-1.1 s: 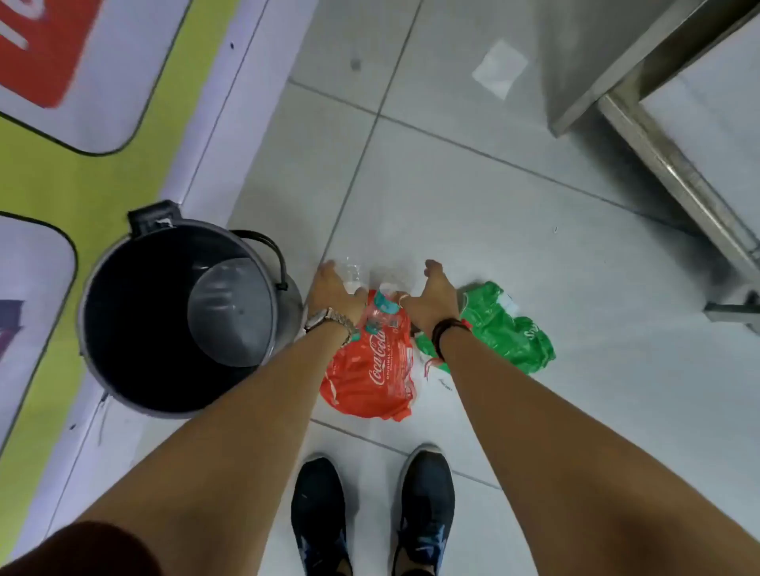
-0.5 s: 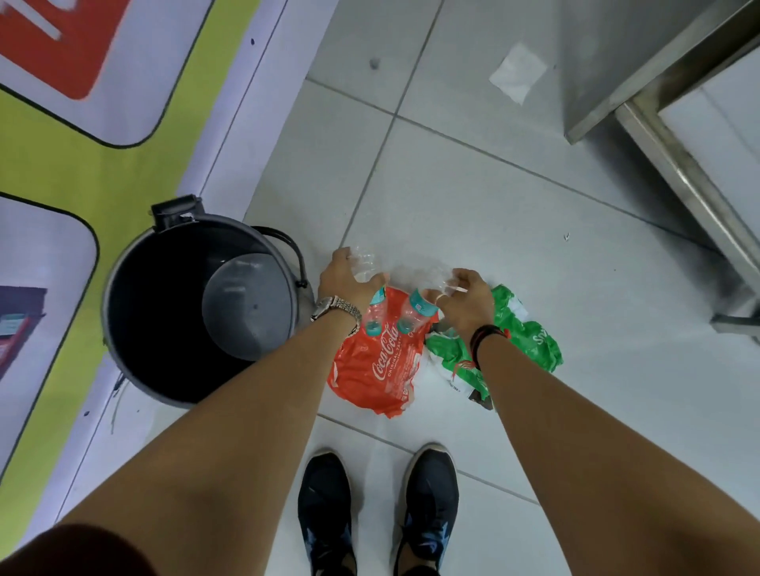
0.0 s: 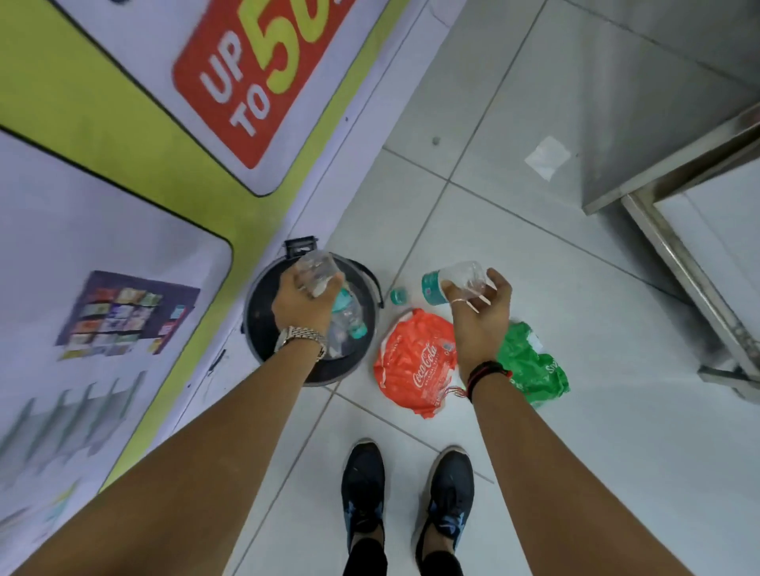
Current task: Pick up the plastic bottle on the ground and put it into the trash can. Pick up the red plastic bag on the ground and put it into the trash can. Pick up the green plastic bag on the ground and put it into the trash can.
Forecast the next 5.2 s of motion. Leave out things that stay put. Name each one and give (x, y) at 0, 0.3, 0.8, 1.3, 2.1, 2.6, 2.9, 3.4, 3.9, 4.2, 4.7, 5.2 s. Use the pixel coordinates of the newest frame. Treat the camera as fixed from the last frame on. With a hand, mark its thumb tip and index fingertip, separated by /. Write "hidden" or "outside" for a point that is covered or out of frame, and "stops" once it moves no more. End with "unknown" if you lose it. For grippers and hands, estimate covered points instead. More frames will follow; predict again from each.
clear plastic bottle with teal label: (336, 295) (300, 327) (308, 322) (308, 322) (308, 322) (308, 322) (308, 322) hidden hidden hidden hidden hidden
clear plastic bottle with teal label: (444, 285) (352, 307) (343, 305) (343, 305) (343, 305) (343, 305) hidden hidden hidden hidden hidden hidden
red Coca-Cola plastic bag: (417, 361) (417, 361) (417, 361) (417, 361) (432, 292) (397, 260) (328, 270) (328, 308) (314, 305) stops
green Sprite plastic bag: (528, 365) (528, 365) (528, 365) (528, 365) (528, 365) (528, 365) (528, 365) (528, 365) (528, 365) (528, 365) (528, 365) (513, 364)
left hand: (343, 278)/(307, 279) (308, 311)/(275, 305) (321, 333)/(307, 312) (295, 337)/(276, 316) (267, 362)/(243, 341) (240, 381)/(219, 359) (244, 378)/(224, 357) (268, 347)/(248, 326) (321, 349)/(300, 324) (343, 342)/(321, 317) (345, 348)/(324, 322) (342, 348)/(319, 324)
right hand: (436, 286)/(472, 271) (348, 309)/(374, 285) (413, 336)/(418, 317) (445, 345)/(449, 317) (483, 311)/(472, 288) (434, 279)/(436, 268) (386, 271)/(381, 258) (335, 345)/(328, 310) (401, 334)/(391, 314) (462, 380)/(456, 361) (479, 383)/(462, 345) (470, 359)/(464, 348)

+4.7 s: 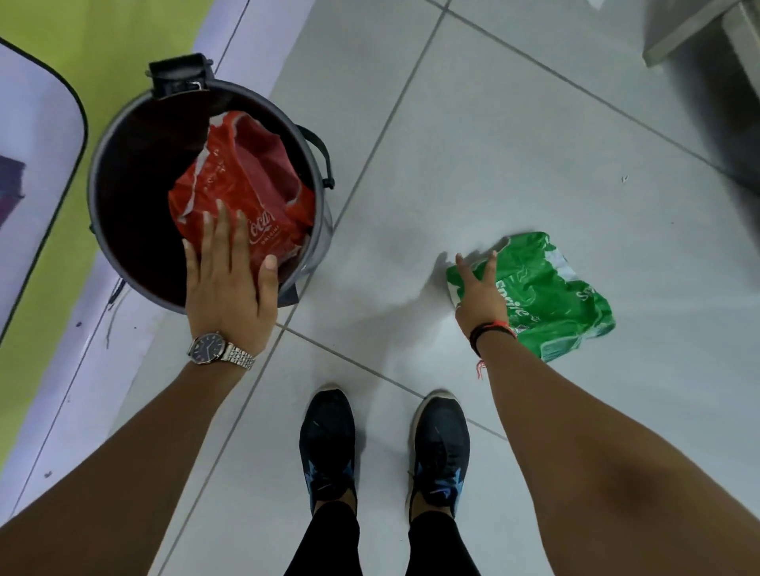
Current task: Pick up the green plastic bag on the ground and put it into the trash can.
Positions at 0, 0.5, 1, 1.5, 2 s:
green Sprite plastic bag: (537, 296) (530, 281) (256, 45) (173, 147) (214, 184)
left hand: (267, 253)/(233, 214) (260, 254)/(223, 216) (60, 270)/(18, 232) (29, 281)/outside (123, 250)/(93, 216)
right hand: (481, 310)/(458, 259) (471, 276)/(463, 261) (261, 192)/(187, 127) (240, 268)/(180, 177) (240, 268)/(231, 246)

